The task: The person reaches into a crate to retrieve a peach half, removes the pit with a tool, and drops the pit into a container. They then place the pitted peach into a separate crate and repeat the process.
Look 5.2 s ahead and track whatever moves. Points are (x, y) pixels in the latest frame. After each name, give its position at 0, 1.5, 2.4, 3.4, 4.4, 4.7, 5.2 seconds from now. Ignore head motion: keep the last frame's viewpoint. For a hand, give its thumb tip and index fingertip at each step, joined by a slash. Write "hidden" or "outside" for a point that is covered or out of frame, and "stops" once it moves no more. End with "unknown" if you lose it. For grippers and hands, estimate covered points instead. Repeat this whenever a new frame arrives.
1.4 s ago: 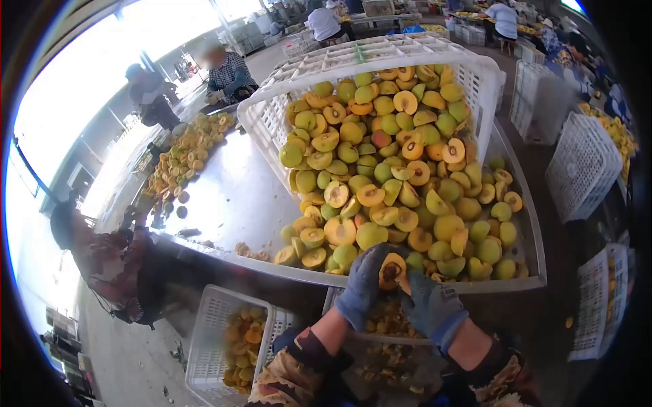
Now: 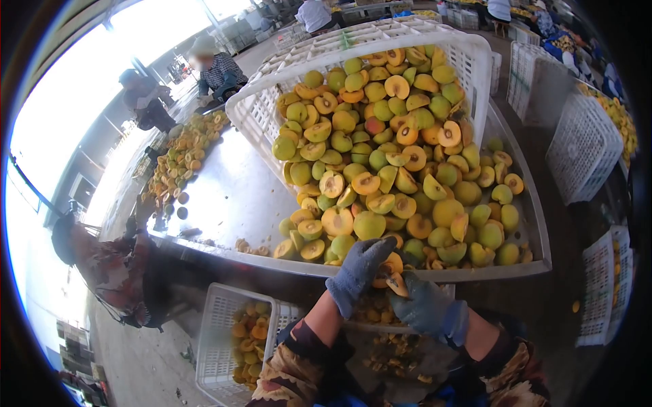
pitting tool with wooden handle: (396, 284) (394, 283) (401, 282) hidden (403, 316) (401, 327) (400, 319)
orange peach half: (389, 269) (392, 258) (395, 264) (363, 257) hidden hidden hidden
left hand: (389, 242)/(398, 252) (387, 248)/(390, 239) (396, 240)/(399, 244) (354, 229)/(371, 239) (347, 246)/(332, 226) (423, 204)/(421, 189) (433, 159)/(399, 140)
right hand: (395, 299)/(390, 293) (386, 300)/(388, 302) (403, 298)/(403, 285) (429, 315)/(429, 311) (406, 336)/(415, 324) (411, 340)/(412, 328) (407, 332)/(408, 323)

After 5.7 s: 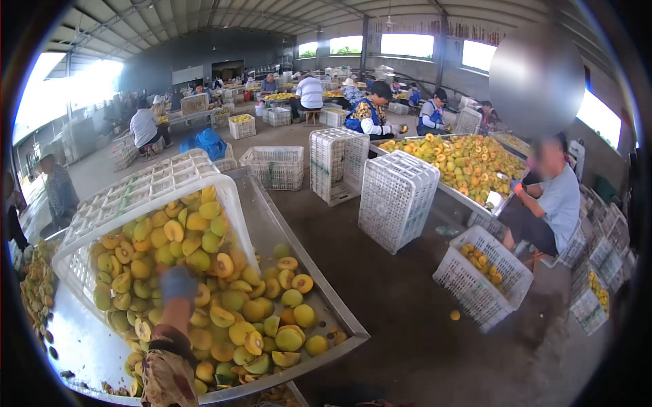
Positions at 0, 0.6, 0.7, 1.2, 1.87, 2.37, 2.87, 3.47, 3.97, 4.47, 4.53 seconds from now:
pitting tool with wooden handle: (239, 396) (233, 348) (225, 357) (219, 356) (212, 355) (213, 384) (214, 377) (215, 375) (213, 378) (213, 385) (213, 386)
orange peach half with dark pit: hidden (222, 365) (220, 374) outside (200, 376) (193, 382) (208, 373) (184, 374) (187, 378) (205, 378) (207, 378)
left hand: (195, 282)/(186, 276) (221, 387)/(212, 365) (223, 392)/(212, 373) (154, 396)/(182, 390) (166, 368)/(196, 365) (167, 375)/(183, 360) (195, 375)/(201, 365) (182, 394)/(177, 363) (157, 365)/(184, 363) (172, 366)/(195, 366) (176, 367)/(197, 366)
right hand: outside (231, 359)/(223, 353) (225, 372)/(221, 371) (197, 403)/(191, 402) (205, 369)/(208, 366) (217, 392)/(217, 383) (210, 391)/(212, 391) (213, 388)/(217, 379) (211, 392)/(211, 383) (218, 396)/(222, 389) (219, 396)/(223, 388)

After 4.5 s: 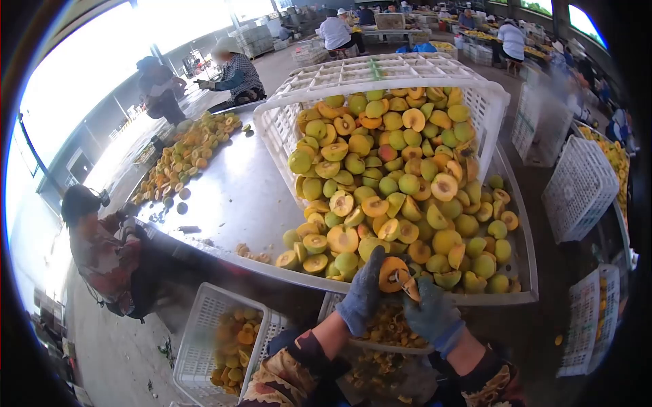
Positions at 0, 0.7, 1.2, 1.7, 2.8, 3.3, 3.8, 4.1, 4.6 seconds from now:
pitting tool with wooden handle: (409, 285) (404, 293) (390, 301) (409, 287) (398, 299) (397, 302) (392, 308) (402, 298) (402, 298)
orange peach half with dark pit: (392, 274) (396, 278) (389, 284) (402, 275) (395, 281) (396, 285) (376, 271) (387, 279) (384, 276)
left hand: (376, 251)/(394, 258) (377, 248)/(402, 262) (383, 247)/(399, 267) (400, 270)/(407, 253) (394, 268)/(394, 256) (395, 265)/(393, 255) (361, 241)/(382, 247) (377, 249)/(394, 257) (385, 260)/(386, 249)
right hand: (408, 297)/(417, 290) (397, 307)/(399, 299) (395, 320)/(392, 306) (402, 302)/(396, 299) (392, 320)/(392, 319) (401, 320)/(404, 304) (399, 315)/(402, 303) (402, 313)/(405, 296) (401, 311)/(408, 295)

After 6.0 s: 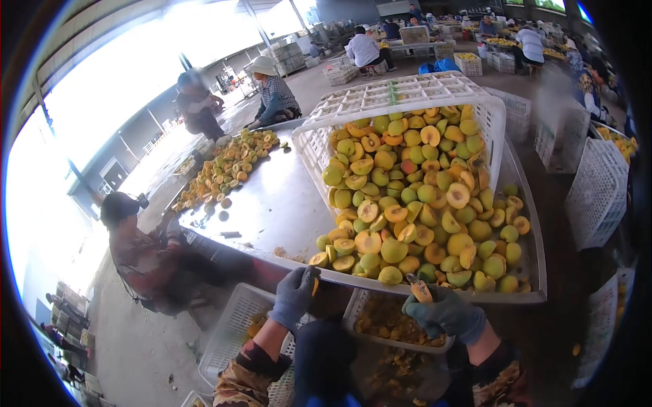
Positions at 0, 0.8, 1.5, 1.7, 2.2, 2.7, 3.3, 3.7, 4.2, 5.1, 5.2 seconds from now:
pitting tool with wooden handle: (420, 290) (416, 290) (427, 279) (430, 277) (450, 258) (484, 244) (466, 249) (433, 262) (424, 274) (419, 282) (418, 283)
yellow-green peach half: hidden hidden hidden hidden hidden hidden (436, 259) (408, 257) (406, 266) (409, 273) (409, 274)
left hand: (313, 274)/(313, 276) (379, 243)/(359, 231) (437, 251)/(438, 237) (437, 225)/(435, 207) (458, 202)/(460, 177) (455, 219)/(456, 197) (426, 262)/(427, 252) (414, 253)/(414, 241) (413, 274)/(408, 246) (411, 275)/(406, 251) (410, 274)/(406, 252)
right hand: (412, 309)/(412, 309) (409, 304)/(409, 304) (417, 296)/(412, 293) (421, 294)/(416, 291) (440, 273)/(429, 272) (466, 249)/(469, 241) (456, 251)/(448, 265) (423, 263)/(419, 275) (421, 281)/(428, 275) (416, 297)/(426, 279) (416, 298)/(425, 279)

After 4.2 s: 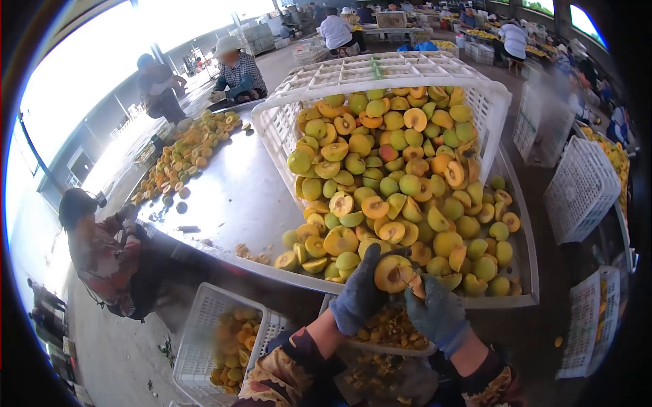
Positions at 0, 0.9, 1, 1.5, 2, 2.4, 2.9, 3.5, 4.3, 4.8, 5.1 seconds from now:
pitting tool with wooden handle: (415, 284) (407, 290) (406, 292) (411, 295) (405, 304) (401, 301) (401, 298) (402, 303) (401, 303) (397, 301) (401, 297)
yellow-green peach half: (393, 274) (396, 281) (396, 283) (397, 283) (393, 289) (393, 285) (392, 284) (401, 287) (407, 283) (401, 280) (400, 279)
left hand: (402, 284)/(394, 249) (398, 284)/(392, 256) (397, 283)/(392, 257) (407, 289)/(411, 259) (403, 290)/(405, 273) (406, 286)/(404, 270) (402, 291)/(404, 265) (406, 280)/(413, 264) (410, 266)/(416, 262) (400, 260)/(405, 260) (402, 269)/(403, 259)
right hand: (412, 293)/(419, 285) (404, 308)/(414, 287) (404, 310)/(413, 287) (403, 311)/(396, 311) (395, 318)/(391, 314) (389, 313)/(382, 309) (393, 314)/(389, 306) (391, 316)/(386, 310) (387, 319)/(381, 312) (392, 317)/(395, 298) (401, 315)/(408, 294)

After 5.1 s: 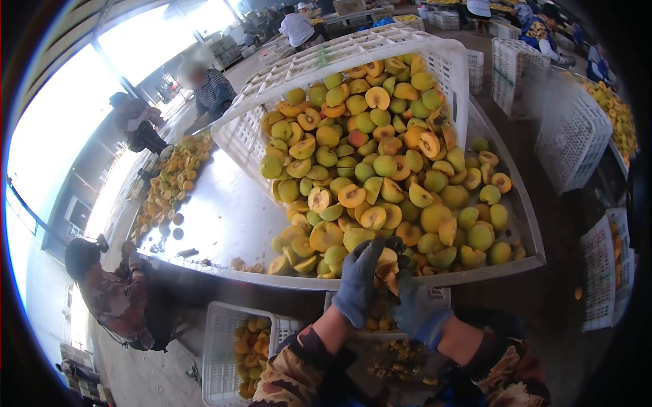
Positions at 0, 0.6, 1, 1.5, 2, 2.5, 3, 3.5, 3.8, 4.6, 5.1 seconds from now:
pitting tool with wooden handle: (391, 284) (399, 301) (405, 300) (408, 302) hidden hidden hidden (399, 299) (392, 309) (429, 270) (456, 242)
yellow-green peach half: (386, 266) (378, 271) (379, 272) (377, 298) (371, 292) (365, 286) (360, 280) hidden hidden hidden hidden
left hand: (386, 255)/(386, 244) (385, 270)/(385, 243) (368, 247)/(398, 249) (397, 282)/(406, 266) (397, 317)/(389, 300) (395, 309)/(392, 299) (367, 289)/(361, 277) (289, 296)/(288, 293) (236, 344)/(225, 340) (404, 180)/(403, 148) (402, 216)/(399, 169)
right hand: (395, 302)/(398, 279) (404, 316)/(404, 298) (415, 320)/(406, 304) (420, 314)/(409, 303) (413, 316)/(413, 311) (392, 298)/(392, 292) (416, 318)/(412, 309) (409, 314)/(411, 295) (393, 317)/(401, 304) (416, 280)/(421, 272) (438, 255)/(441, 251)

